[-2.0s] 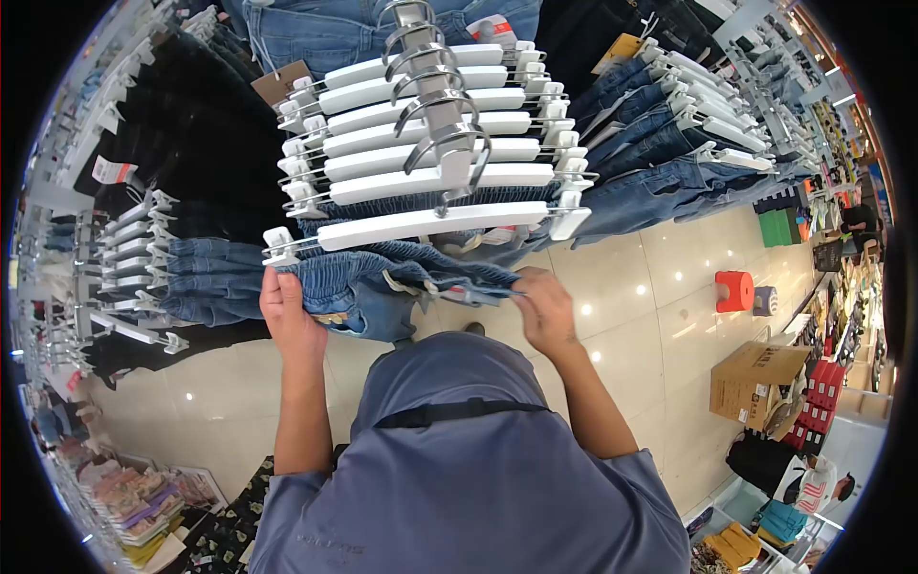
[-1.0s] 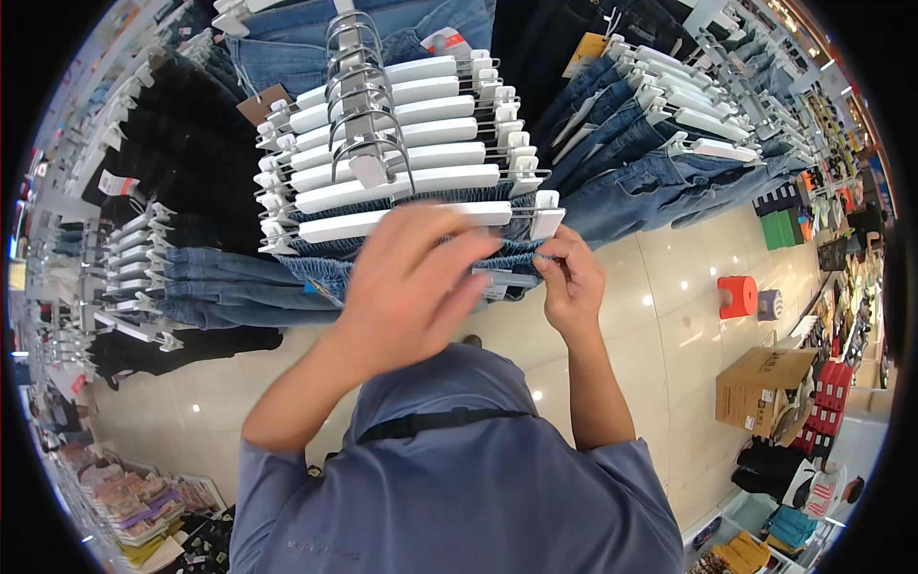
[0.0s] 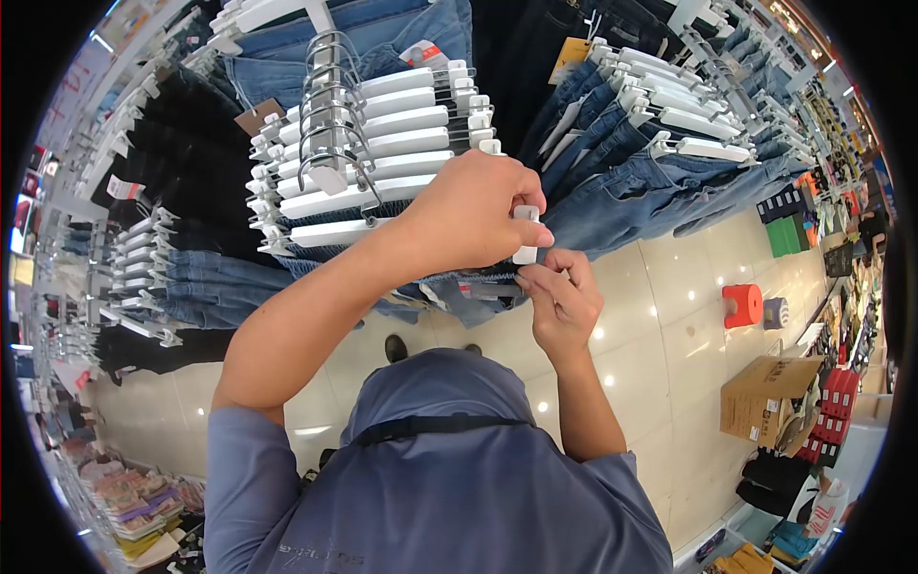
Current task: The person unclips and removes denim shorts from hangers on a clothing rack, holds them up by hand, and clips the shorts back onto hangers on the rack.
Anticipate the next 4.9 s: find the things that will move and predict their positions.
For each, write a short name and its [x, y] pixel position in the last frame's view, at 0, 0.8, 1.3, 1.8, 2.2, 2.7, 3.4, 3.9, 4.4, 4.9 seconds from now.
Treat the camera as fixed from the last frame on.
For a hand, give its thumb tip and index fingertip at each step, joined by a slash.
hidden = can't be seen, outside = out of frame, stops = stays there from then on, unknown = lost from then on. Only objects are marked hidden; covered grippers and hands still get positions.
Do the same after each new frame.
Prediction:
blue denim drawstring shorts: [430, 297] [440, 301] [441, 309] [452, 308] [454, 303] [456, 307] [425, 293] [353, 284] [322, 293] [284, 295]
white clip hanger: [376, 230] [379, 229] [378, 232] [380, 228] [377, 228] [371, 231] [367, 227] [354, 231] [327, 231] [308, 236]
left hand: [541, 241]/[528, 213] [540, 243]/[529, 217] [536, 254]/[527, 224] [538, 236]/[532, 204] [538, 230]/[529, 203] [535, 233]/[527, 212] [517, 234]/[518, 206] [504, 257]/[507, 217] [274, 274]/[263, 295] [272, 274]/[264, 258]
right hand: [524, 279]/[526, 268] [533, 276]/[533, 268] [520, 267]/[522, 261] [527, 249]/[534, 242] [531, 251]/[540, 239] [537, 248]/[539, 245] [502, 264]/[501, 247] [501, 257]/[503, 253] [311, 299]/[293, 282] [262, 259]/[246, 238]

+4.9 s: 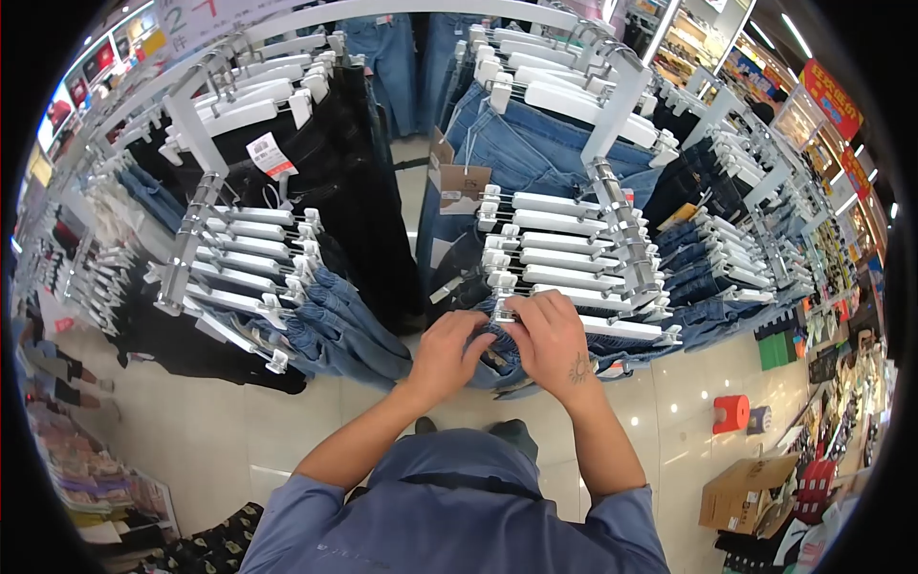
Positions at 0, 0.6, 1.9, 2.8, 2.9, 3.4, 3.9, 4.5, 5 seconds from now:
blue denim drawstring shorts: [502, 362] [510, 358] [515, 362] [530, 359] [540, 360] [546, 369] [543, 372] [551, 365] [560, 359]
left hand: [490, 339]/[484, 322] [480, 345]/[479, 334] [474, 334]/[473, 329] [475, 331]/[471, 319] [469, 335]/[460, 323] [488, 376]/[481, 351] [461, 369]/[461, 357] [477, 352]/[466, 319] [498, 347]/[479, 314]
right hand: [512, 326]/[511, 303] [505, 335]/[503, 301] [501, 325]/[503, 303] [543, 332]/[549, 305] [576, 342]/[581, 325] [625, 366]/[624, 358] [609, 370]/[614, 360] [649, 353]/[654, 343] [657, 342]/[657, 331]

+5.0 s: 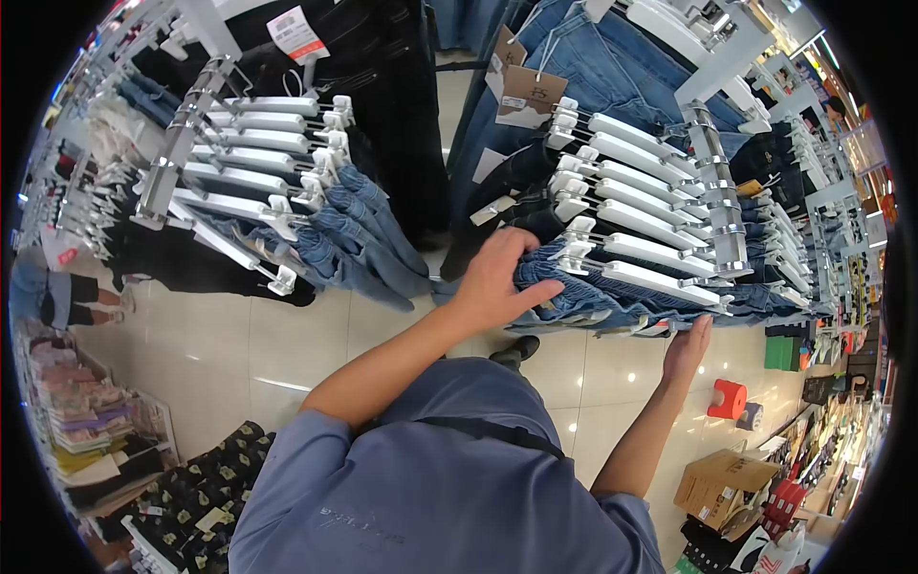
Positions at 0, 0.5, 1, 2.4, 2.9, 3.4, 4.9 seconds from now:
blue denim drawstring shorts: [602, 309] [576, 300] stops
empty white clip hanger: [225, 247] [225, 247] [231, 243] [532, 376] [565, 418] [544, 424] [232, 324]
left hand: [555, 288]/[537, 244] [400, 288]/[392, 263] [223, 232]/[241, 225] [532, 410]/[522, 391] [584, 423]/[574, 426] [551, 403]/[542, 417] [254, 330]/[263, 324]
right hand: [705, 315]/[703, 303] [701, 331]/[696, 320] [668, 335]/[669, 327] [606, 424]/[602, 415] [640, 416]/[623, 415] [602, 433]/[606, 408] [294, 373]/[293, 364]

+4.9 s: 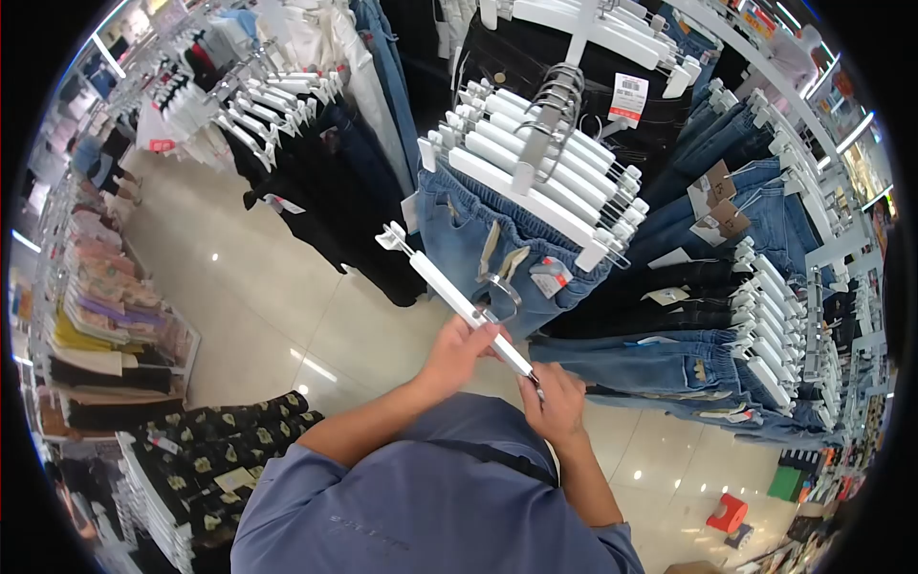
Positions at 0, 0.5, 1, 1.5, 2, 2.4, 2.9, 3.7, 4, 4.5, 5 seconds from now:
blue denim drawstring shorts: [681, 376] [681, 376] [681, 376] [681, 376] [681, 376] [681, 376] [681, 376] [681, 376] [678, 386] [679, 394] [684, 421]
white clip hanger: [770, 385] [770, 385] [770, 385] [770, 385] [770, 385] [770, 385] [770, 385] [770, 385] [767, 377] [766, 381] [770, 410]
empty white clip hanger: [466, 311] [450, 281] [295, 188] [249, 181] [509, 353] [640, 415] [767, 420] [767, 393] [762, 389] [760, 395] [764, 425]
denim shorts on a white hanger: [775, 366] [775, 366] [775, 366] [775, 366] [775, 366] [775, 366] [775, 366] [775, 366] [774, 362] [771, 368] [775, 394]
left hand: [491, 327]/[496, 323] [471, 292]/[472, 291] [295, 178]/[307, 167] [249, 166]/[258, 181] [520, 371]/[521, 351] [636, 379]/[635, 355] [752, 398]/[748, 378] [757, 368]/[744, 314] [755, 358]/[744, 315] [750, 358]/[730, 314] [763, 412]/[747, 343]
right hand: [522, 380]/[530, 371] [503, 359]/[512, 345] [481, 357]/[497, 324] [454, 354]/[471, 317] [514, 389]/[538, 360] [631, 438]/[639, 427] [766, 437]/[783, 428] [778, 418]/[801, 412] [789, 414]/[784, 391] [787, 419]/[784, 388] [785, 446]/[787, 415]

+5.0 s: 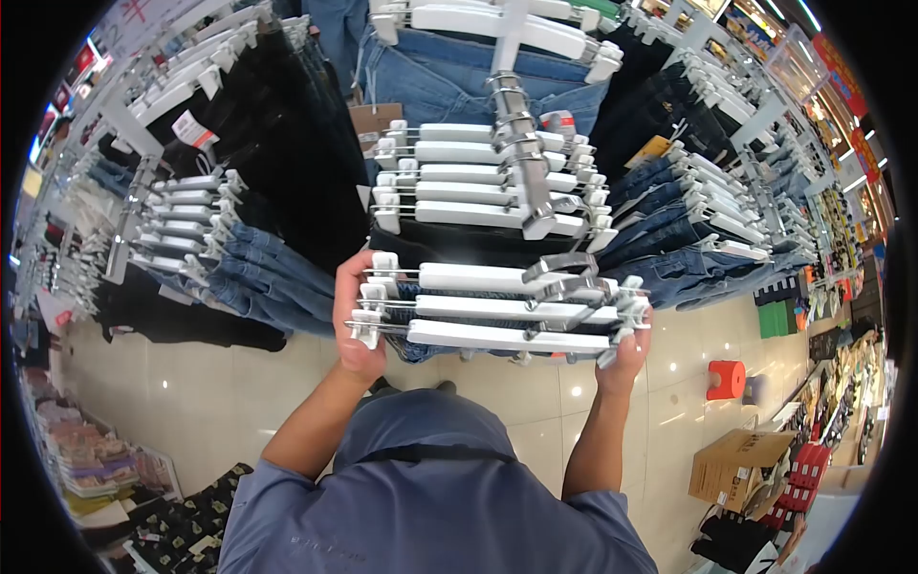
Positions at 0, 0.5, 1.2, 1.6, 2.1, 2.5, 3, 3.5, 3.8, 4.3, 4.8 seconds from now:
blue denim drawstring shorts: [480, 354] [405, 396] [250, 358] [241, 340] [250, 337] [253, 336] [246, 329] stops
white clip hanger: [519, 310] [388, 356] [154, 308] [148, 296] [158, 297] stops
empty white clip hanger: [509, 339] [375, 383] [141, 325] [136, 312] [145, 312] [150, 309] [146, 306] [134, 312] [134, 340] [164, 354] [261, 385]
denim shorts on a white hanger: [516, 281] [385, 329] [157, 289] [152, 279] [163, 277] stops
left hand: [343, 348]/[376, 251] [239, 394]/[268, 317] [90, 323]/[122, 280] [93, 304]/[126, 265] [104, 306]/[133, 265] [108, 306]/[137, 262] [107, 299]/[131, 260] [104, 307]/[121, 268] [97, 350]/[116, 314] [112, 347]/[141, 332] [197, 394]/[197, 364]
right hand: [628, 340]/[630, 287] [508, 374]/[520, 316] [199, 329]/[239, 283] [178, 321]/[213, 283] [185, 323]/[226, 278] [192, 323]/[234, 277] [188, 312]/[224, 271] [171, 316]/[203, 267] [189, 331]/[202, 334] [249, 355]/[256, 371] [393, 367]/[387, 390]

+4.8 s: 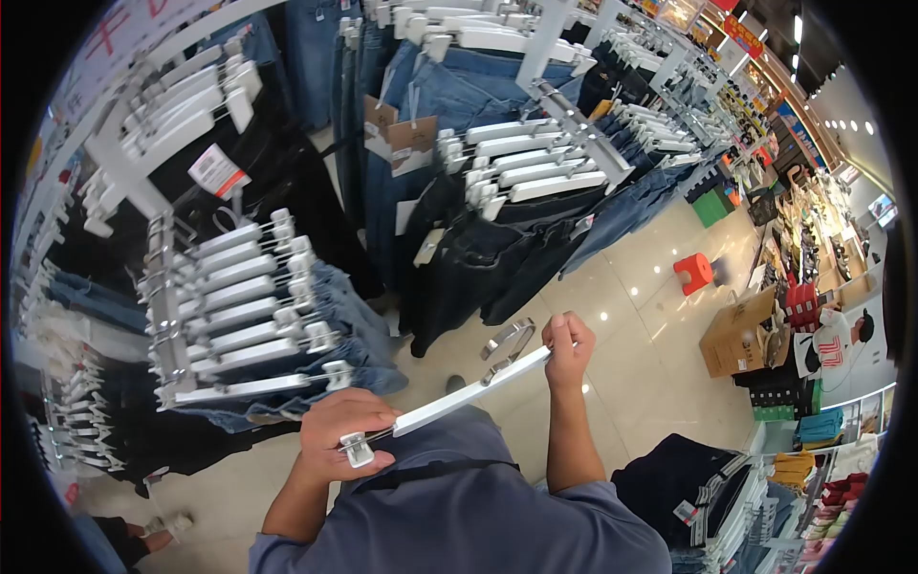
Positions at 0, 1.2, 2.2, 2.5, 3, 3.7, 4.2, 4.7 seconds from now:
empty white clip hanger: [473, 390] [569, 208] [564, 200] stops
left hand: [397, 456]/[389, 418] [511, 219]/[499, 221] [456, 333]/[453, 339] [431, 370]/[429, 373] [356, 428]/[355, 422] [328, 452]/[327, 446] [334, 460]/[333, 455] [318, 460]/[318, 455]
right hand: [556, 315]/[552, 341] [619, 183]/[615, 196] [517, 327]/[521, 330] [475, 359]/[479, 359] [412, 385]/[418, 385] outside outside outside

